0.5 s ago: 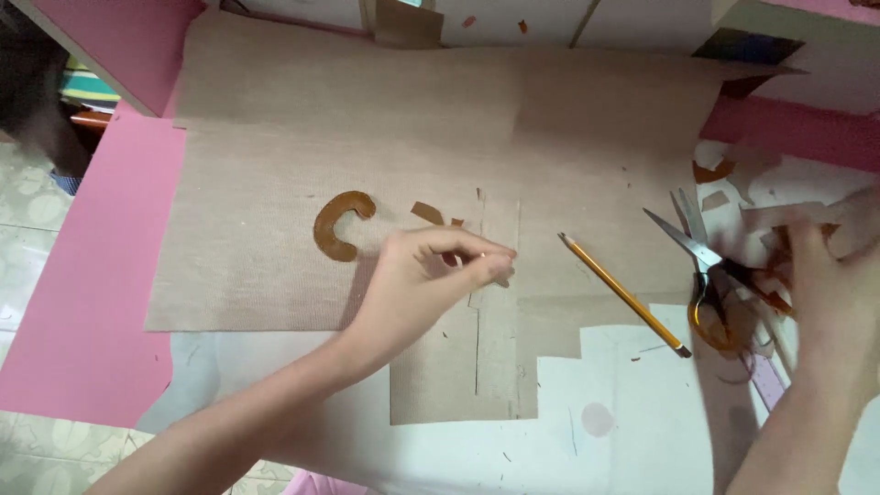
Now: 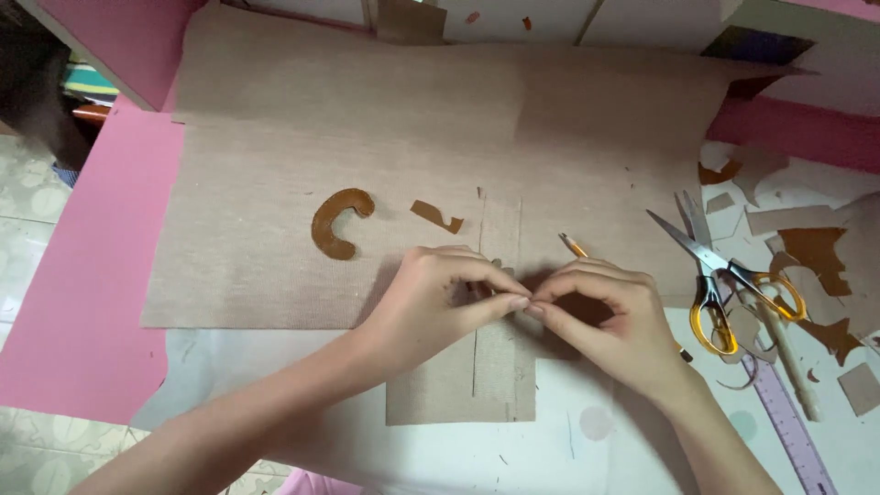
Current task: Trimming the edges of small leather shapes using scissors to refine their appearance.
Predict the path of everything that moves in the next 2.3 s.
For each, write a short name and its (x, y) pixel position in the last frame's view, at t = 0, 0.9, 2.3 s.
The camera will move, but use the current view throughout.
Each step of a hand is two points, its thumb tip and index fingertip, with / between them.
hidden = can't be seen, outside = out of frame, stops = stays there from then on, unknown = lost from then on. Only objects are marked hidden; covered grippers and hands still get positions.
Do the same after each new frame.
small Y-shaped brown leather piece: (529, 301) (503, 275) (507, 348)
left hand: (516, 302)/(525, 299) (469, 269)/(504, 246) (498, 317)/(508, 243)
right hand: (533, 308)/(532, 307) (513, 277)/(526, 272) (521, 340)/(511, 313)

